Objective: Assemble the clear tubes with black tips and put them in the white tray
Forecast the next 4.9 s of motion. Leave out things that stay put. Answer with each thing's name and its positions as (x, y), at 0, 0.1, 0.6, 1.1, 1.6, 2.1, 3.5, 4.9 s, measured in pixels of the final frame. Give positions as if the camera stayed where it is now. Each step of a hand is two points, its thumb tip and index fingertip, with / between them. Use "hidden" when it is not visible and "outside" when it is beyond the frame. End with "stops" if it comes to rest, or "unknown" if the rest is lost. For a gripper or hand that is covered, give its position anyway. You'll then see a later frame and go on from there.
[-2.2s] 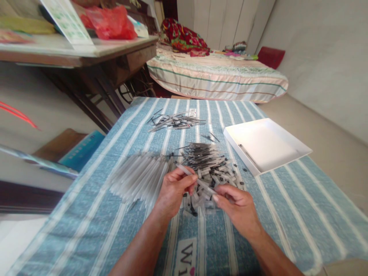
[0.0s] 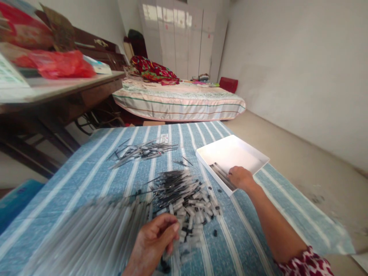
clear pen tube: hidden hidden hidden hidden hidden hidden (154, 234) (175, 235)
left hand: (179, 224)/(178, 228) (179, 223)/(178, 227) (180, 225)/(179, 229) (167, 219)/(167, 223) (158, 214)/(158, 215) (136, 219)/(139, 214) (160, 232)/(165, 230) (177, 243)/(179, 246)
right hand: (228, 176)/(231, 178) (228, 177)/(229, 178) (227, 177)/(231, 179) (227, 175)/(230, 178) (190, 201)/(190, 204) (192, 203)/(189, 203) (214, 191)/(213, 195) (186, 222)/(185, 226)

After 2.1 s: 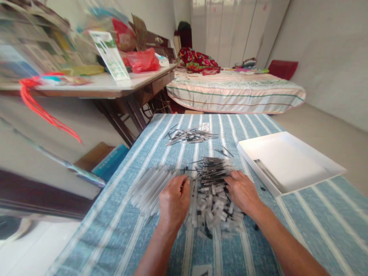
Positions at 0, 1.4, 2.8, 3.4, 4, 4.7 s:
clear pen tube: hidden (200, 199) (221, 205) (221, 203) (225, 206) (230, 213)
small black pen tip: (256, 227) (256, 227) (256, 227) (258, 227) (253, 213) (240, 206)
left hand: (188, 182)/(189, 180) (204, 198)/(208, 199) (223, 212)/(223, 215) (224, 211)/(224, 208) (228, 214)/(227, 216) (229, 220)/(231, 223)
right hand: (230, 185)/(227, 186) (260, 181)/(256, 184) (234, 198)/(230, 201) (265, 229)/(265, 239) (258, 220)/(257, 226) (243, 209)/(240, 212)

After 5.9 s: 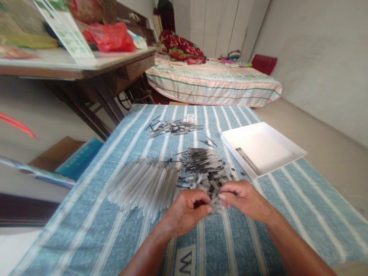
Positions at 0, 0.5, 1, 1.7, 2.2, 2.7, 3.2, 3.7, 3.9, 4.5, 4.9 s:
clear pen tube: (212, 202) (212, 202) (212, 203) (213, 204) (210, 198) (210, 196) (211, 193) (208, 194) (201, 190) (192, 182) (191, 182)
left hand: (209, 209)/(210, 214) (209, 210)/(209, 214) (211, 211)/(209, 214) (209, 210)/(209, 213) (205, 201)/(206, 205) (208, 201)/(207, 208) (208, 201)/(209, 202) (205, 201)/(200, 206) (204, 195)/(200, 200) (195, 181)/(192, 181) (194, 179)/(189, 178)
right hand: (219, 196)/(224, 206) (219, 199)/(222, 202) (219, 194)/(230, 209) (217, 194)/(226, 207) (212, 188)/(224, 204) (214, 187)/(225, 202) (215, 183)/(224, 199) (213, 182)/(225, 197) (229, 172)/(235, 185) (238, 190)/(236, 189) (237, 188)/(235, 192)

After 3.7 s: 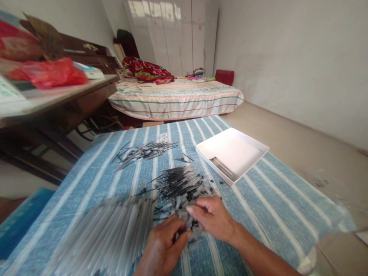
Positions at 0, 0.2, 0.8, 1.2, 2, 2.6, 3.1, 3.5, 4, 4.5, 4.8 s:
clear pen tube: (189, 224) (180, 221) (168, 216) (167, 216) (169, 221) (171, 225) (171, 226) (170, 229) (174, 221) (222, 157) (226, 166)
left hand: (188, 232)/(183, 241) (184, 226)/(182, 234) (172, 213)/(170, 213) (170, 212)/(166, 212) (168, 214)/(165, 214) (173, 217)/(169, 218) (173, 218)/(171, 218) (175, 217)/(171, 222) (172, 215)/(170, 218) (179, 216)/(181, 214) (184, 218)/(185, 217)
right hand: (190, 209)/(205, 221) (205, 191)/(213, 204) (222, 204)/(221, 204) (220, 203)/(220, 207) (205, 225)/(204, 229) (202, 227)/(199, 230) (199, 231)/(195, 232) (198, 231)/(195, 232) (189, 232)/(193, 233) (232, 164)/(234, 168) (234, 168)/(239, 171)

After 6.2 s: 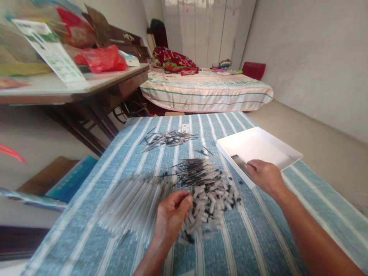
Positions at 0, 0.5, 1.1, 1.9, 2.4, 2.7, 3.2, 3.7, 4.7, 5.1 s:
clear pen tube: hidden hidden hidden hidden (178, 202) (177, 199) (182, 199) (182, 198) (188, 194) (184, 191)
left hand: (192, 198)/(191, 196) (182, 196)/(181, 190) (168, 192)/(169, 187) (173, 205)/(175, 200) (180, 201)/(182, 203) (182, 197)/(182, 201) (184, 199)/(184, 201) (186, 200)/(186, 205) (187, 201)/(186, 205) (183, 198)/(183, 200)
right hand: (247, 166)/(247, 169) (216, 189)/(216, 193) (198, 199)/(195, 202) (202, 198)/(203, 201) (204, 196)/(207, 201) (207, 189)/(206, 193) (205, 189)/(205, 193) (204, 191)/(203, 193) (196, 193)/(197, 196) (196, 193)/(195, 193)

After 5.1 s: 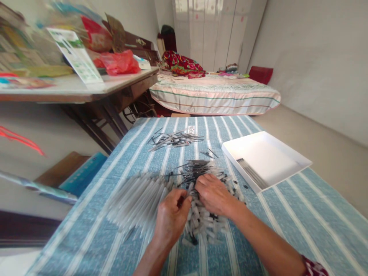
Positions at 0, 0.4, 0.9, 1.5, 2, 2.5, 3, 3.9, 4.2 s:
clear pen tube: (189, 191) (186, 192) (192, 193) (194, 198) (190, 194) (190, 194) (190, 193) (199, 196) (199, 196)
small black pen tip: hidden hidden hidden hidden hidden hidden (202, 197) (204, 187) (204, 187)
left hand: (188, 198)/(188, 199) (187, 197)/(188, 196) (192, 200)/(193, 201) (198, 204)/(199, 207) (194, 202)/(194, 197) (194, 201)/(194, 196) (194, 200)/(195, 197) (201, 206)/(202, 202) (201, 206)/(202, 204)
right hand: (201, 194)/(200, 194) (208, 182)/(208, 188) (207, 179)/(210, 185) (199, 190)/(205, 196) (224, 185)/(219, 188) (219, 201)/(217, 201) (205, 196)/(205, 197) (206, 190)/(205, 187) (206, 191)/(206, 188)

